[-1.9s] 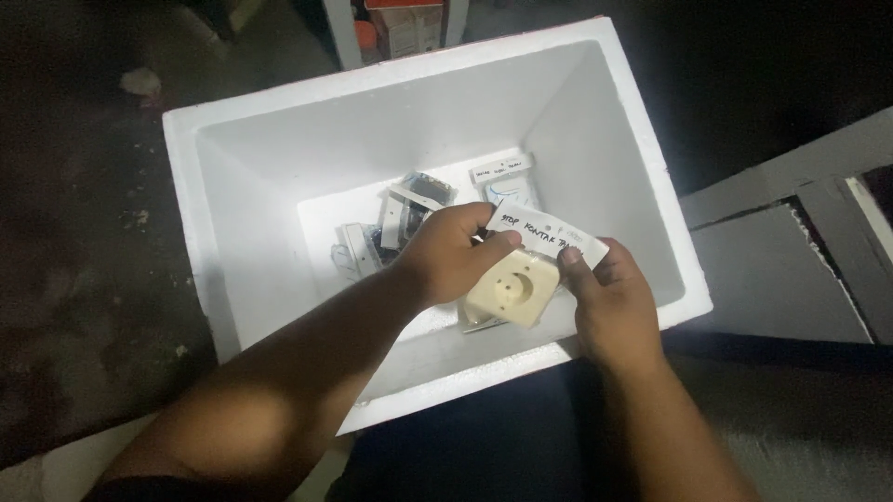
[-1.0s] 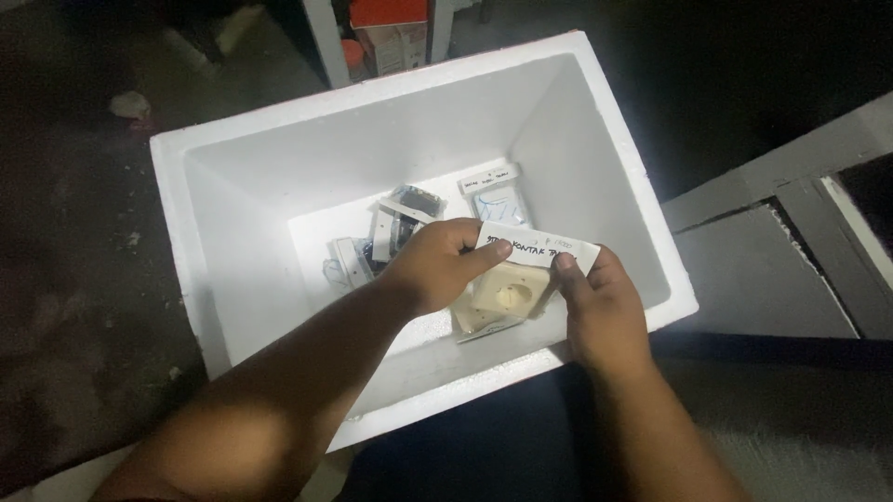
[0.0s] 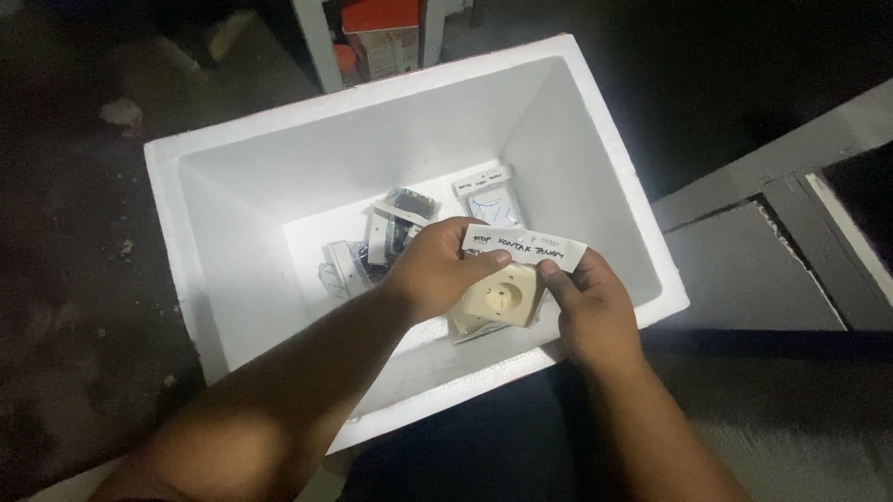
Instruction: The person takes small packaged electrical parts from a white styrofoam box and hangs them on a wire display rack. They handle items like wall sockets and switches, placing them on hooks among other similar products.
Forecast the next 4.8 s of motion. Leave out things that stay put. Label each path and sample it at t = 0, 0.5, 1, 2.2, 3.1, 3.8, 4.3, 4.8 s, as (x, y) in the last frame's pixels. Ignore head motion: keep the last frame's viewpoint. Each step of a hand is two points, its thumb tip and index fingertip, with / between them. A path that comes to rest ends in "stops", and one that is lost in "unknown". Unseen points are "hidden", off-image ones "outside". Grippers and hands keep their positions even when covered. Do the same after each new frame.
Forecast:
bagged cream wall socket with label: (508, 279) (503, 281) (508, 281) (580, 316) outside hidden hidden hidden
left hand: (511, 256)/(499, 246) (508, 259)/(495, 243) (501, 248)/(499, 240) (544, 283)/(542, 257) outside unknown
right hand: (545, 265)/(547, 251) (535, 269)/(541, 255) (543, 269)/(547, 251) (641, 313)/(645, 294) outside unknown

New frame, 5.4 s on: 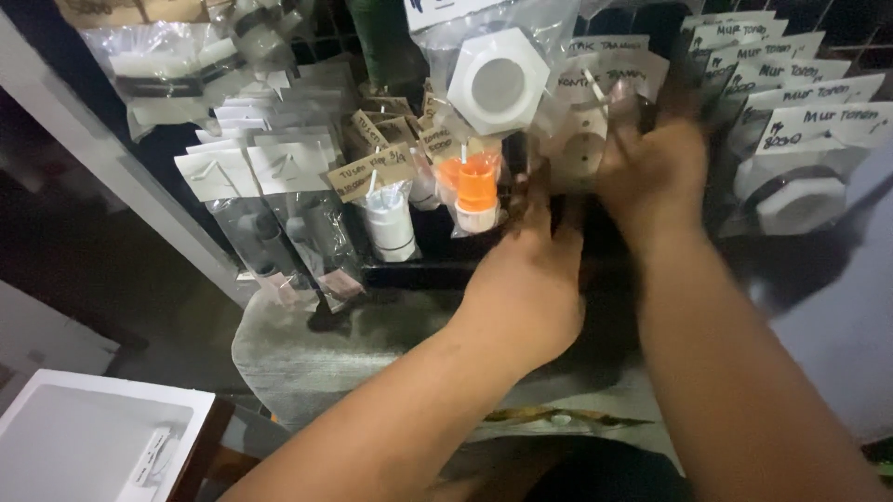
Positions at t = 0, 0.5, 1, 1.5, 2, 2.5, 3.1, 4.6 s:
left hand: (566, 280)/(581, 198) (572, 318)/(568, 231) (439, 450)/(446, 392) outside outside outside outside outside
right hand: (601, 105)/(640, 134) (607, 143)/(627, 147) (507, 384)/(516, 356) outside/(293, 498) outside outside (89, 486)/(114, 497) (121, 488)/(137, 484)

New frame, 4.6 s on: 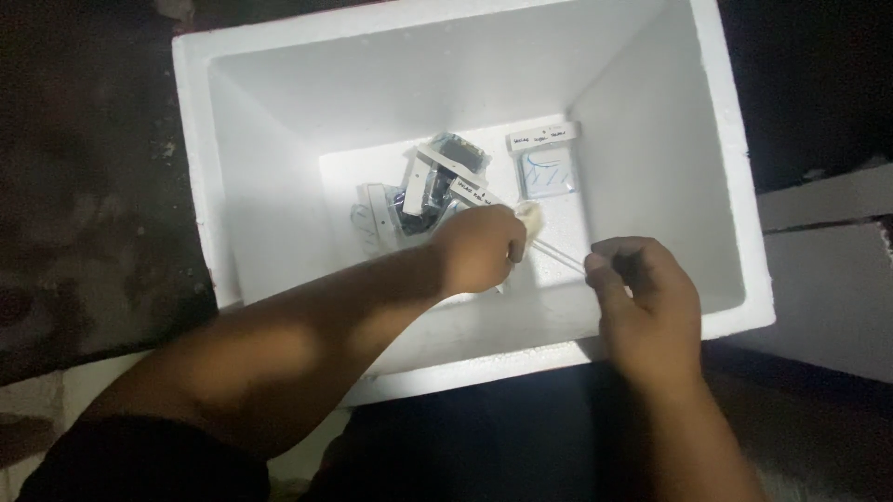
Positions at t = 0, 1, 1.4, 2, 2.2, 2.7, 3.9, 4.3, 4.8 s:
bagged cream wall socket with label: (519, 230) (561, 231) (555, 268) (537, 249) (548, 236) (564, 254) (580, 261) (581, 259) (628, 285)
left hand: (512, 255)/(502, 252) (528, 188)/(531, 176) (548, 230)/(554, 207) (544, 221)/(544, 200) (522, 208)/(521, 185) (549, 213)/(558, 205) (539, 223)/(545, 193) (571, 236)/(568, 213) (576, 241)/(579, 238)
right hand: (604, 253)/(597, 249) (584, 254)/(610, 232) (612, 254)/(608, 250) (524, 292)/(548, 220) (526, 276)/(603, 202) (611, 255)/(631, 245) (640, 256)/(632, 252) (638, 256)/(633, 248) (686, 282)/(675, 265)

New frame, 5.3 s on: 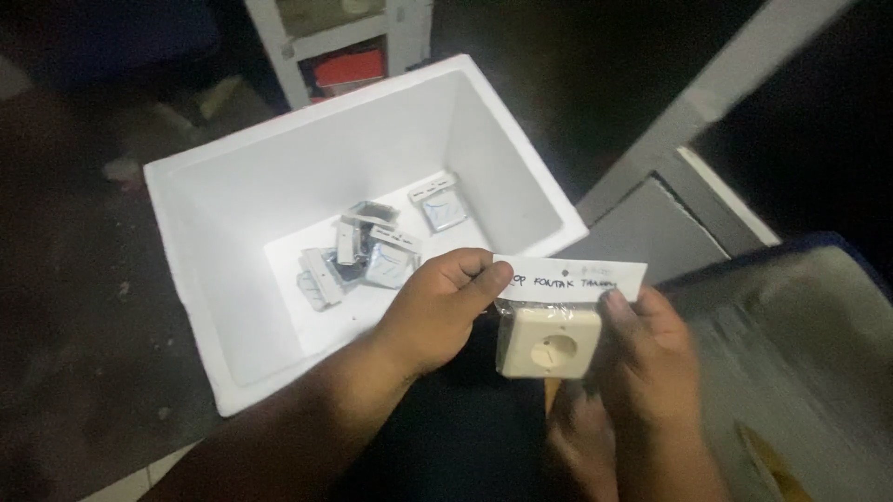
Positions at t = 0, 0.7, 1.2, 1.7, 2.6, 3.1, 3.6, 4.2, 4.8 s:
bagged cream wall socket with label: (555, 321) outside outside hidden outside hidden outside outside outside
left hand: (504, 270)/(511, 291) outside outside unknown
right hand: (610, 301)/(602, 280) outside outside unknown

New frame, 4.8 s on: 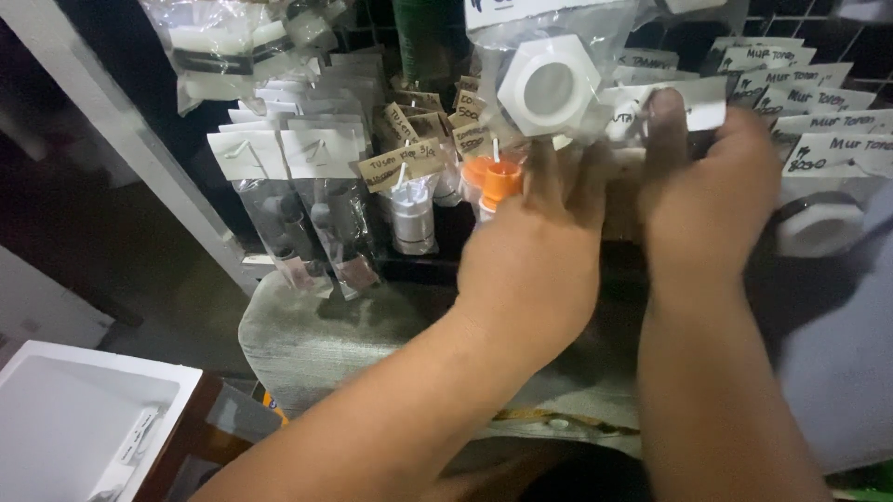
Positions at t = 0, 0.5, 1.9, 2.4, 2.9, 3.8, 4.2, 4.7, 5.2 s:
bagged cream wall socket with label: (635, 153) (636, 128) hidden hidden hidden hidden hidden hidden hidden
left hand: (572, 252)/(607, 138) (557, 239)/(577, 215) outside outside outside outside outside outside outside
right hand: (662, 83)/(666, 120) (724, 83)/(682, 84) outside outside (45, 496)/(66, 498) (109, 426)/(119, 453) (112, 421)/(124, 449) (104, 427)/(115, 454) (109, 424)/(116, 448)

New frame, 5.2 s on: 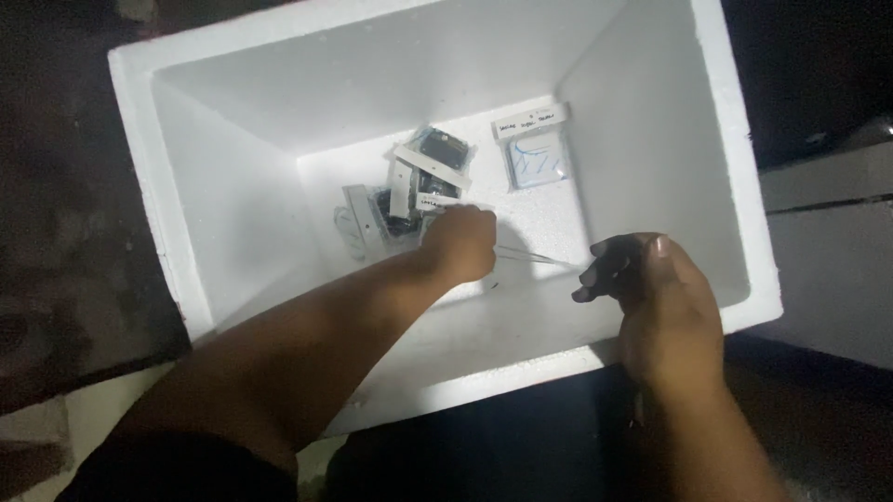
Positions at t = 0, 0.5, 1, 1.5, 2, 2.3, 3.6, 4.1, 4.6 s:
white wire display hook: (519, 252) (525, 212) (584, 193) (582, 192) (598, 200) (588, 196) (672, 184) (632, 175) (567, 177)
white wire display hook: (516, 258) (521, 216) (555, 186) (554, 186) (559, 200) (556, 189) (473, 144) (481, 281) (509, 277)
left hand: (471, 249)/(478, 245) (489, 184)/(502, 182) (551, 192)/(560, 152) (566, 203)/(577, 153) (558, 205)/(581, 168) (538, 200)/(587, 167) (482, 130)/(499, 120) (531, 226)/(529, 198) (567, 162)/(579, 184)
right hand: (655, 241)/(611, 251) (605, 244)/(606, 237) (591, 253)/(567, 268) (617, 257)/(595, 254) (621, 262)/(599, 262) (613, 258)/(594, 257) (661, 265)/(652, 244) (654, 262)/(641, 233) (603, 260)/(589, 241)

